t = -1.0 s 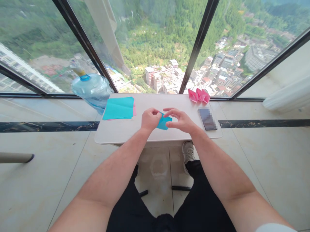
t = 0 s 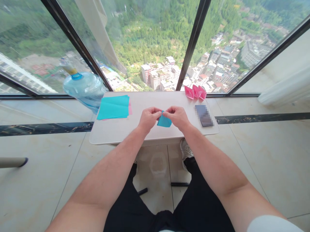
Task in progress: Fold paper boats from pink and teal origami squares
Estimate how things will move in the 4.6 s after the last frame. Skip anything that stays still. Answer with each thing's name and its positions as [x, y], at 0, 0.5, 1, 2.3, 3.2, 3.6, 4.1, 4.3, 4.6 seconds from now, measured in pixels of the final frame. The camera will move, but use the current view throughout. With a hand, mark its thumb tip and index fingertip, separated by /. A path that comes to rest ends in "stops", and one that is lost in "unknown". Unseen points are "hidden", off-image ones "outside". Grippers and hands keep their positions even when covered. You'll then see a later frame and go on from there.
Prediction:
folded teal origami paper: [165, 120] [165, 120] [165, 122] [161, 115] [160, 113] [157, 111] stops
left hand: [163, 113]/[162, 113] [165, 113]/[162, 113] [164, 113]/[161, 115] [157, 109]/[156, 111] [155, 108]/[153, 110] [152, 107]/[150, 108] stops

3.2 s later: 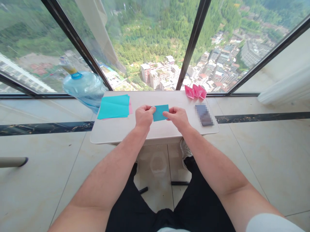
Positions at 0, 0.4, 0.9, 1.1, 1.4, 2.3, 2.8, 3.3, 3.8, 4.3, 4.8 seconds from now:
left hand: [156, 107]/[154, 110] [152, 106]/[150, 108] [153, 105]/[150, 108] [153, 105]/[150, 109] [154, 105]/[151, 108] [153, 106]/[151, 109] [151, 105]/[150, 108] stops
right hand: [163, 112]/[166, 112] [165, 112]/[164, 111] [163, 113]/[164, 115] [164, 113]/[164, 115] [164, 113]/[163, 115] [165, 116]/[164, 117] [161, 113]/[163, 116] [161, 114]/[163, 116] [160, 116]/[162, 118] [158, 117]/[162, 119] [156, 117]/[160, 120]

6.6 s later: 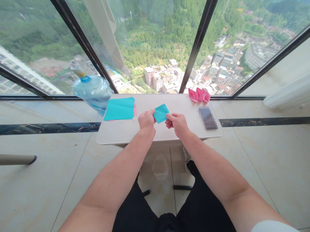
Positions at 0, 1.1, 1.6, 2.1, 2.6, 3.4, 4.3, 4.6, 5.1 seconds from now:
folded teal origami paper: [161, 113] [160, 114] [165, 110] [167, 112] stops
left hand: [155, 110]/[152, 112] [154, 112]/[152, 113] [163, 108]/[159, 107] [165, 117]/[164, 107] [166, 117]/[163, 113] [165, 115]/[164, 111] [162, 113]/[163, 110] [163, 114]/[163, 111] [160, 114]/[163, 109]
right hand: [166, 114]/[168, 120] [163, 119]/[166, 121] [167, 113]/[169, 118] [174, 112]/[175, 109] [172, 114]/[172, 117] [173, 114]/[171, 115] [175, 114]/[171, 110] stops

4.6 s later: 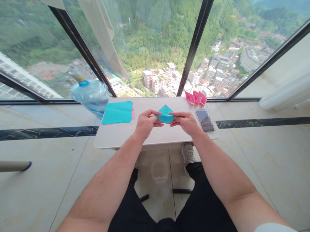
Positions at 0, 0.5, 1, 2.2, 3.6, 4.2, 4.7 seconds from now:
left hand: [160, 118]/[160, 115] [157, 117]/[161, 113] [156, 117]/[160, 113] [161, 115]/[156, 117] [166, 118]/[162, 116] [166, 117]/[160, 115] [164, 116]/[158, 116]

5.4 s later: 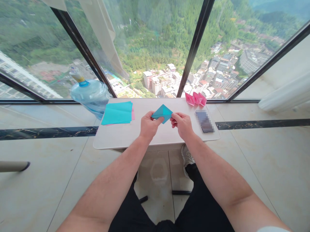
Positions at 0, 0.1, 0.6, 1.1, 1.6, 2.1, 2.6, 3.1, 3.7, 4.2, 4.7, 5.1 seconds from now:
folded teal origami paper: [162, 113] [162, 113] [162, 115] [161, 114] [164, 115] [165, 116] [169, 115] [169, 115] [165, 117] [161, 115] [168, 116] [168, 112]
left hand: [165, 118]/[160, 118] [165, 118]/[160, 118] [166, 118]/[160, 119] [165, 118]/[159, 116] [166, 119]/[161, 117] [165, 118]/[160, 119] [166, 113]/[162, 119] [162, 110]/[163, 117] [168, 119]/[166, 119] [162, 116]/[159, 116] [168, 117]/[166, 120] [165, 117]/[166, 118]
right hand: [171, 114]/[171, 118] [171, 114]/[171, 118] [170, 115]/[168, 116] [171, 115]/[172, 119] [167, 117]/[171, 121] [165, 119]/[167, 120] [168, 117]/[171, 119] [169, 117]/[171, 119] [165, 119]/[170, 122] [173, 115]/[176, 119] [169, 118]/[171, 120] [167, 115]/[167, 115]

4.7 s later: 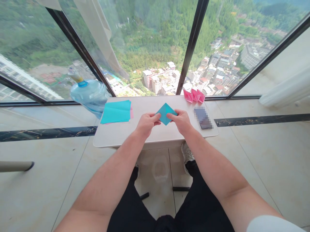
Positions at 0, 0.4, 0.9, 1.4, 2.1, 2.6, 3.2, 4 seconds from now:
left hand: [164, 114]/[164, 117] [163, 114]/[163, 116] [160, 116]/[159, 109] [159, 116]/[157, 116] [156, 117]/[158, 115] [156, 115]/[155, 113] [157, 114]/[154, 114] [163, 116]/[159, 113]
right hand: [166, 115]/[169, 117] [164, 113]/[165, 113] [170, 113]/[168, 116] [166, 115]/[168, 119] [167, 116]/[165, 116] [170, 115]/[168, 113] [172, 117]/[170, 117] [164, 116]/[165, 117]

